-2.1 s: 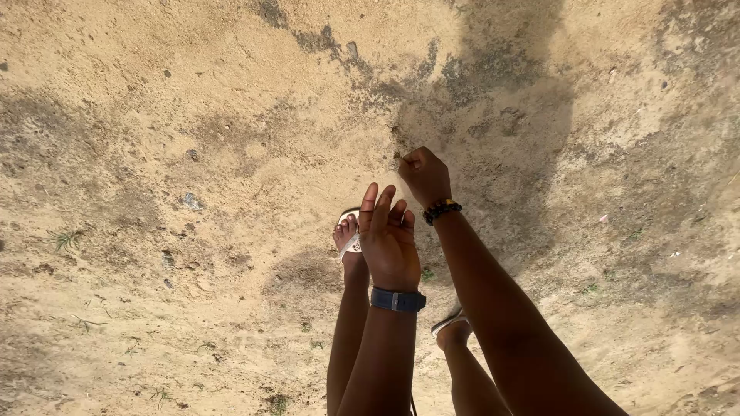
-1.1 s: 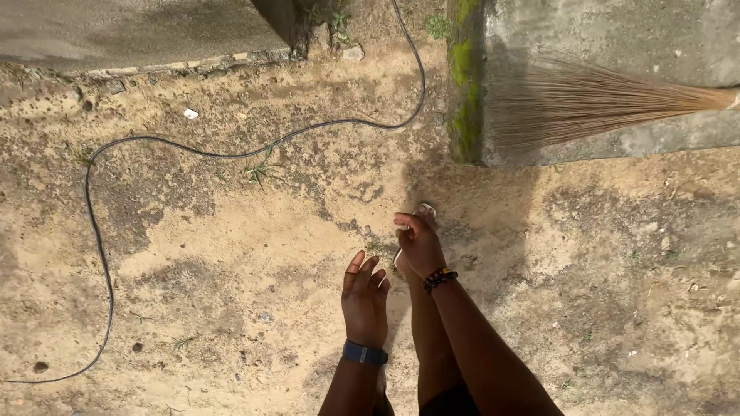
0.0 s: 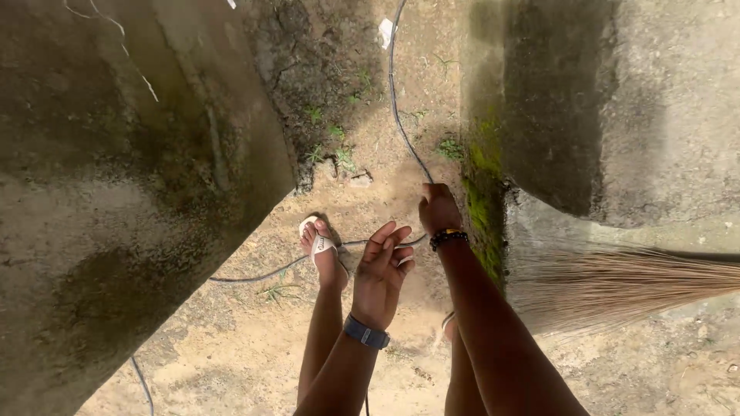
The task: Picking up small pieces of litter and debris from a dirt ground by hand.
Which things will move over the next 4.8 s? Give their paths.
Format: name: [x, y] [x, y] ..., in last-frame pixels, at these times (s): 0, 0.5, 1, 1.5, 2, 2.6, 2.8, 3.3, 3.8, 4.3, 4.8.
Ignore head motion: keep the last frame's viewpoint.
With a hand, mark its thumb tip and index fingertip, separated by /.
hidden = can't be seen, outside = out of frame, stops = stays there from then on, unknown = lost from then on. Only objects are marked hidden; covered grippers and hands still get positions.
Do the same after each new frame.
left hand: [387, 240]/[394, 221] [398, 222]/[400, 208] [387, 213]/[386, 200] [387, 210]/[387, 196] [387, 212]/[387, 199] [387, 209]/[387, 194] [384, 211]/[383, 197] [382, 210]/[382, 197] [383, 207]/[383, 195] [380, 205]/[379, 193] [382, 201]/[381, 188]
right hand: [423, 194]/[424, 182] [448, 157]/[447, 147] [450, 152]/[450, 151] [408, 178]/[413, 170] [449, 148]/[453, 142] [431, 151]/[434, 142] [433, 153]/[436, 151] [410, 142]/[421, 128] [419, 168]/[421, 167] [419, 144]/[426, 143] [453, 115]/[457, 103]

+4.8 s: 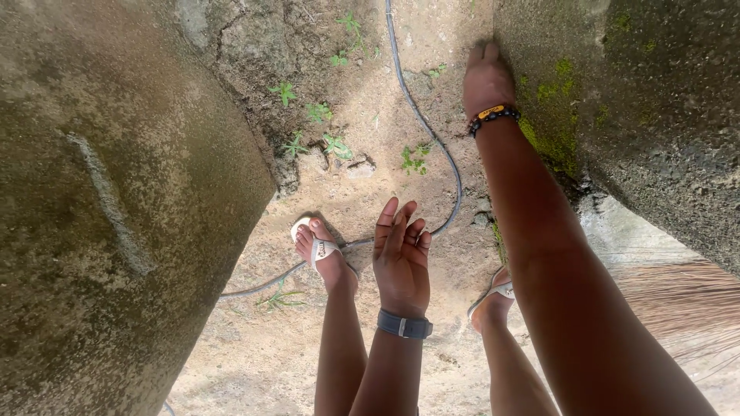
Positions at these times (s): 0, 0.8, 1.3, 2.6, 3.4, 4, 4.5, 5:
bright green leafy weed: [318, 112] [318, 112] [318, 112] [318, 112] [308, 107] [332, 174] stops
left hand: [397, 222]/[394, 201] [393, 212]/[390, 191] [394, 207]/[389, 185] [375, 203]/[373, 185] [349, 208]/[343, 188] [344, 223]/[338, 202] [340, 229]/[334, 209] [344, 230]/[339, 210]
right hand: [479, 68]/[484, 48] [433, 74]/[439, 68] [444, 106]/[437, 93] [372, 32]/[359, 14] [327, 114]/[311, 93] [362, 138]/[347, 134] [344, 105]/[335, 87] [330, 135]/[346, 140]

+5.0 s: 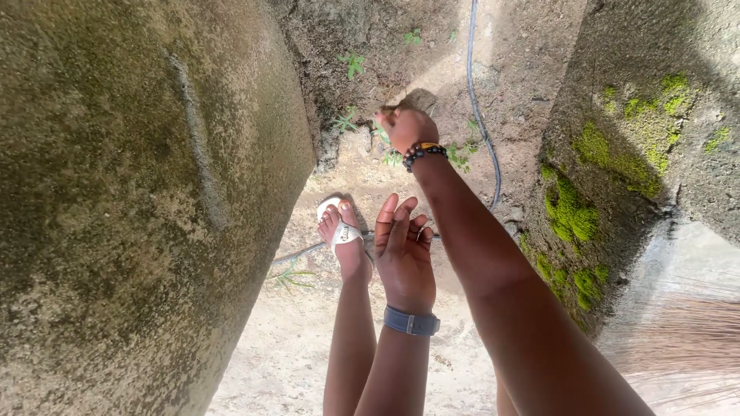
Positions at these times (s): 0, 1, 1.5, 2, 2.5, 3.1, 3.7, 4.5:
spiky dark green weed: [343, 121] [343, 121] [343, 121] [343, 121] [387, 92] hidden hidden hidden
left hand: [400, 218]/[395, 197] [395, 218]/[388, 197] [396, 215]/[391, 193] [369, 216]/[363, 198] [375, 212]/[366, 193] [376, 210]/[367, 192] [372, 206]/[363, 188] [389, 190]/[381, 171]
right hand: [381, 119]/[394, 127] [406, 105]/[395, 94] [454, 121]/[462, 110] [360, 116]/[345, 100] [404, 100]/[386, 83] [392, 104]/[382, 107] [359, 63]/[354, 57] [421, 35]/[419, 28]

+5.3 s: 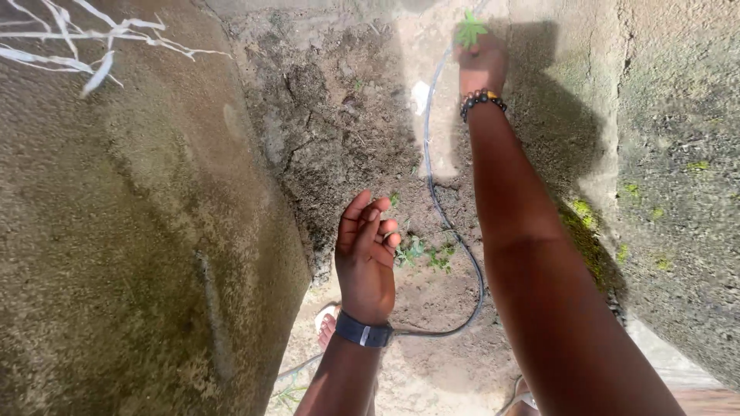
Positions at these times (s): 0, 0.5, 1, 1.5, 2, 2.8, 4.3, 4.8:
large lobed green weed: [469, 30] [493, 36] [448, 258] [427, 262] [427, 262] hidden hidden hidden
left hand: [372, 218]/[364, 193] [374, 206]/[367, 183] [440, 340]/[432, 318] outside outside outside outside outside
right hand: [469, 47]/[471, 35] [480, 60]/[479, 63] [460, 298]/[465, 272] outside outside outside outside outside

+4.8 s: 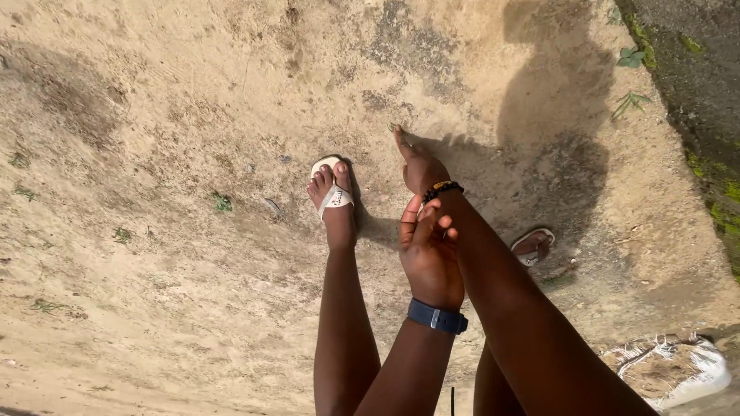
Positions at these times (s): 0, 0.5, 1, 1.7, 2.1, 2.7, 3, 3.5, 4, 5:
long-bladed grass sprig: [629, 104] [629, 104] [629, 104] [635, 95] [638, 91] [538, 97] stops
broad-leaved dark green weed: [630, 58] [630, 58] [630, 58] [630, 58] [630, 58] [635, 54] [624, 61] [514, 75] stops
small grass tuft: [395, 125] [404, 114] [402, 128] [513, 70] [513, 70] [513, 70] [513, 70] hidden hidden hidden
left hand: [426, 214]/[418, 196] [393, 198]/[385, 181] [390, 188]/[382, 172] [536, 197]/[539, 181] [548, 199]/[549, 186] [548, 193]/[550, 181] [538, 190]/[540, 179] [534, 184]/[536, 172] [525, 171]/[527, 156] [478, 297]/[488, 265]
right hand: [406, 166]/[397, 131] [389, 139]/[397, 133] [400, 143]/[405, 135] [610, 98]/[623, 88] [610, 95]/[615, 96] [609, 53]/[621, 58] [604, 58]/[602, 69] [590, 34]/[594, 34] [532, 58]/[532, 60] [542, 283]/[536, 302]

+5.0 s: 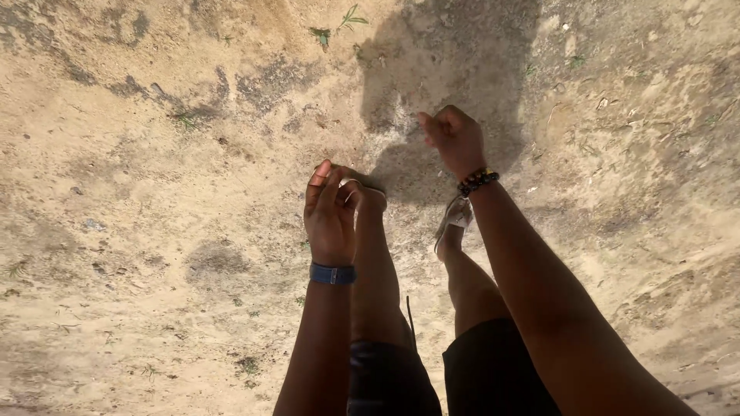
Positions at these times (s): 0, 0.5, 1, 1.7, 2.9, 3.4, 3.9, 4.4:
left hand: [331, 180]/[328, 162] [433, 225]/[430, 208] [488, 298]/[485, 280] [464, 307]/[463, 293] [462, 286]/[458, 275] [460, 286]/[456, 276] [459, 284]/[456, 273] [457, 281]/[454, 270]
right hand: [424, 120]/[434, 132] [492, 210]/[496, 172] [537, 267]/[533, 258] [486, 257]/[485, 253] [462, 247]/[466, 244] [458, 241]/[459, 241] [476, 227]/[481, 222] [472, 234]/[475, 228]

